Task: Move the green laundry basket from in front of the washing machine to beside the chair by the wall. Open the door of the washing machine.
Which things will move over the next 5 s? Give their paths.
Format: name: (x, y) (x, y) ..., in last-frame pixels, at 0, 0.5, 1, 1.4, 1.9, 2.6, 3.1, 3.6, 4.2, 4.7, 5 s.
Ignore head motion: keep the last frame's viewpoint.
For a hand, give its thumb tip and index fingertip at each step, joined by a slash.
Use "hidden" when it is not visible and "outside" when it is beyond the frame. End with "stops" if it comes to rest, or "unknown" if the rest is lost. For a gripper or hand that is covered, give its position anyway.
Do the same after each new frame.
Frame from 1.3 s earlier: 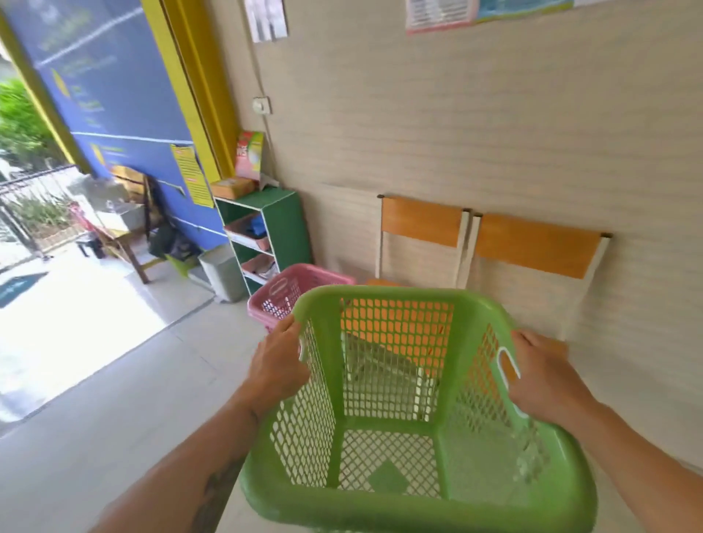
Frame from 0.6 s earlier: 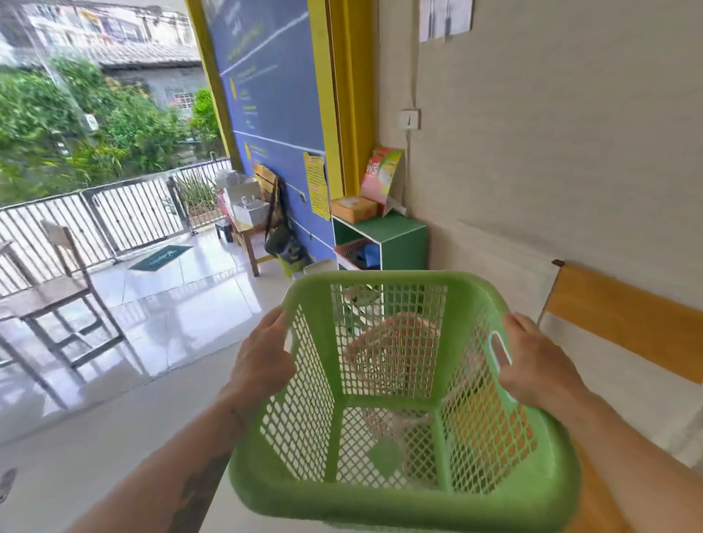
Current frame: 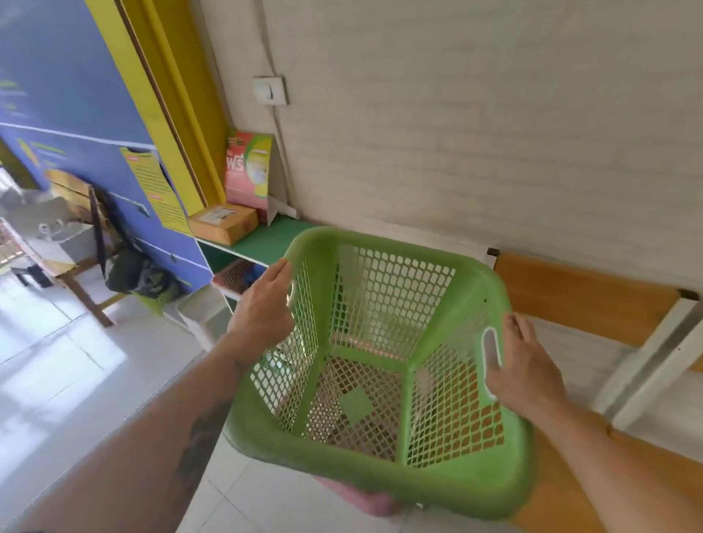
green laundry basket: (382, 371) (354, 350) (349, 382) (350, 383) (350, 389) hidden hidden hidden hidden hidden hidden
left hand: (277, 311)/(293, 259) (298, 321)/(318, 291) (294, 366)/(316, 346) (312, 363)/(324, 355) (408, 362)/(425, 363) unknown
right hand: (489, 354)/(504, 314) (435, 391)/(457, 343) (404, 433)/(428, 390) (411, 432)/(435, 392) (514, 478)/(544, 465) unknown

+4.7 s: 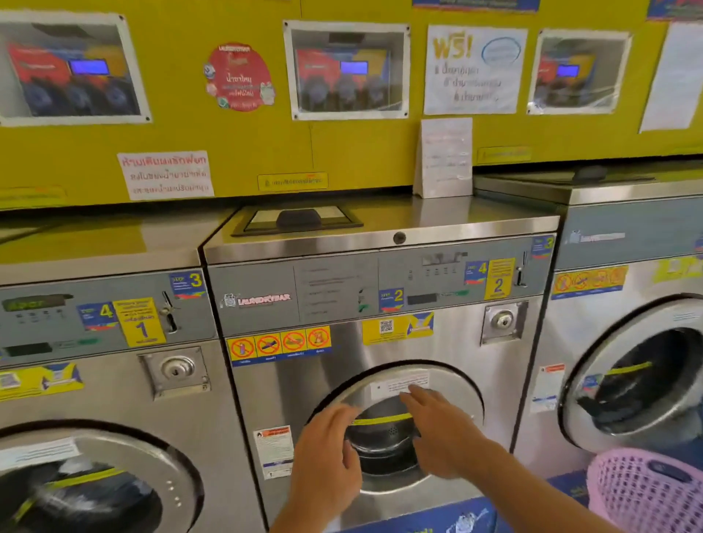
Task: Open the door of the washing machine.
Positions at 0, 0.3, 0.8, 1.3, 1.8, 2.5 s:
round steel washing machine door: (390, 431) (390, 431) (396, 430) (433, 491) (506, 508) (554, 477)
left hand: (352, 441)/(358, 403) (363, 413)/(353, 374) (356, 439)/(357, 396) (398, 497)/(423, 469) (503, 530)/(565, 513) (643, 493)/(668, 447)
right hand: (418, 436)/(400, 382) (414, 424)/(391, 369) (414, 428)/(393, 370) outside/(434, 524) outside/(576, 532) outside/(700, 485)

